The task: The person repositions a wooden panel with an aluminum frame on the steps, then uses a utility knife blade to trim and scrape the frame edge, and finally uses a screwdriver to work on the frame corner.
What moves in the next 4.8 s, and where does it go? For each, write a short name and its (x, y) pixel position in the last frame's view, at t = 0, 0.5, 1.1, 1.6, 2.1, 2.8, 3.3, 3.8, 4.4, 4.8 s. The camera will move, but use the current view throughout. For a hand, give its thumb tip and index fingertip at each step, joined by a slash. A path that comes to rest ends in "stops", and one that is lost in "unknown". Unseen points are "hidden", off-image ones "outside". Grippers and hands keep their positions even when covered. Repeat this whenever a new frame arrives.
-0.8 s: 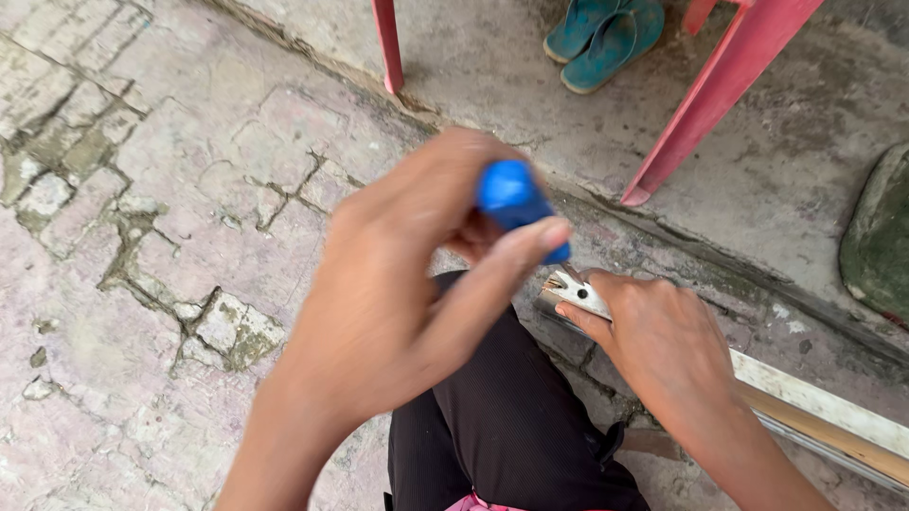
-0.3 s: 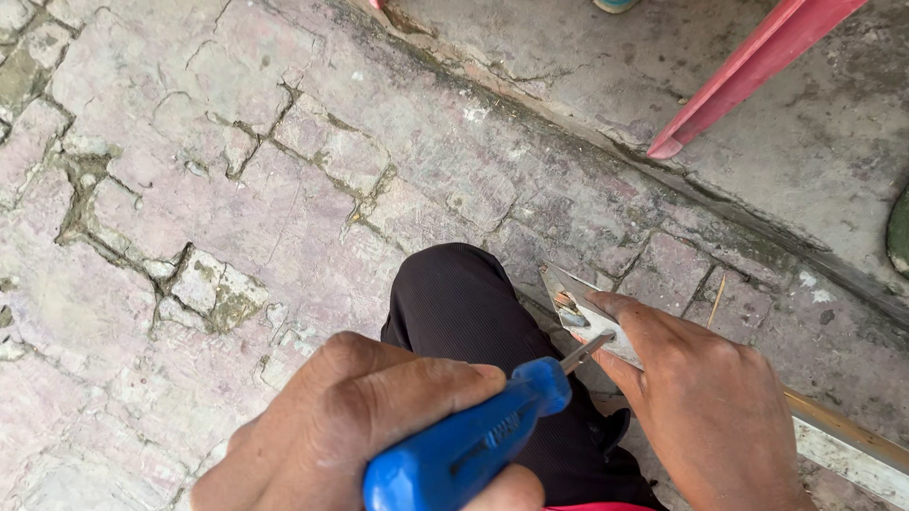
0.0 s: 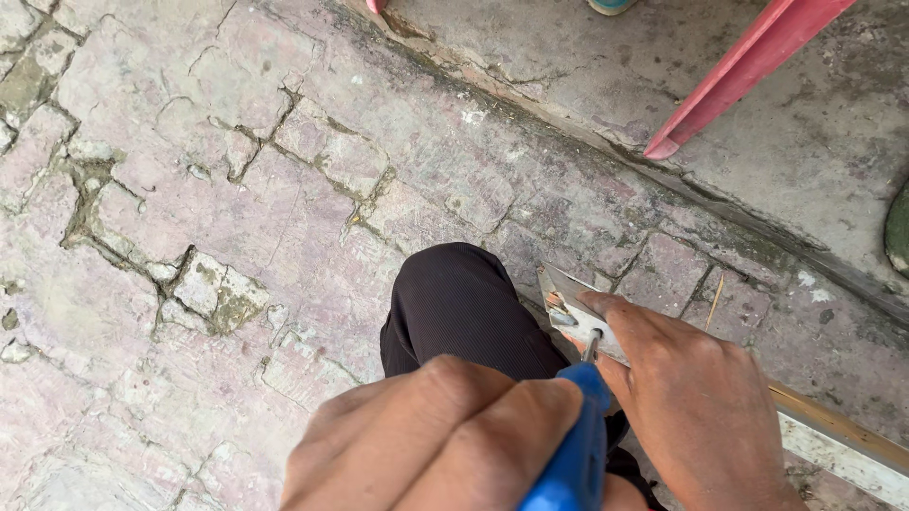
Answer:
blue-handled screwdriver: (575, 433) (655, 456) (669, 470) (647, 478) (717, 417) (702, 409) (766, 419) (718, 403) (722, 444) (797, 391)
wooden panel with aluminum frame: (802, 426) (813, 441) (808, 451) (803, 447) (830, 464) (856, 491) (857, 494) (868, 503) outside outside
left hand: (606, 465)/(552, 398) (654, 484)/(634, 398) (692, 493)/(639, 445) (658, 504)/(626, 429) (739, 472)/(682, 387) (788, 454)/(704, 349) (888, 477)/(754, 372) (804, 450)/(701, 360) (812, 476)/(739, 379) outside/(888, 353)
right hand: (607, 366)/(619, 309) (602, 361)/(596, 307) (613, 358)/(615, 339) (597, 355)/(595, 302) (622, 320)/(648, 320) (611, 315)/(634, 293) (605, 322)/(636, 313) (596, 336)/(628, 309) (625, 329)/(616, 301) (623, 341)/(615, 312)

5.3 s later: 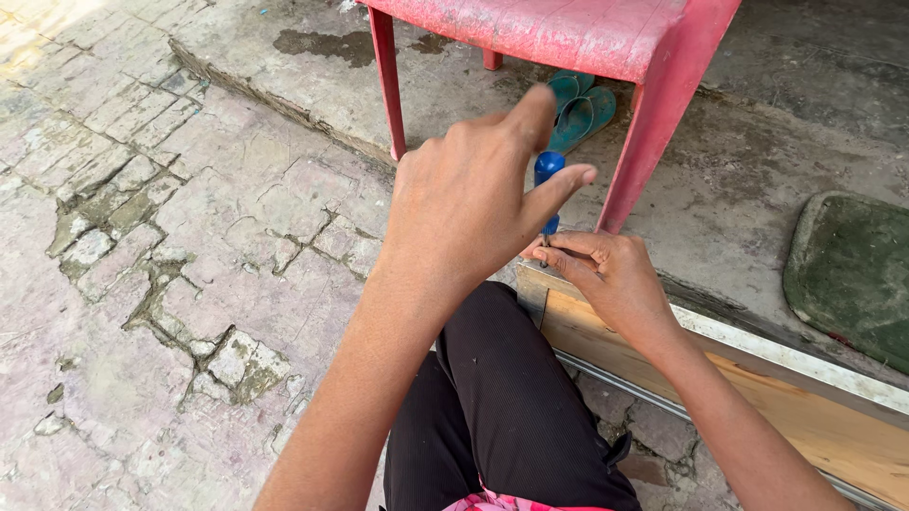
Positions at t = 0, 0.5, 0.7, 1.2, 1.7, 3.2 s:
blue-handled screwdriver: (548, 192) (568, 209) (564, 188) (560, 203) (554, 192) (564, 204)
left hand: (587, 171)/(532, 138) (567, 199)/(602, 174) (597, 183)/(556, 129) (559, 183)/(555, 163) (578, 178)/(561, 135) (546, 191)/(580, 155)

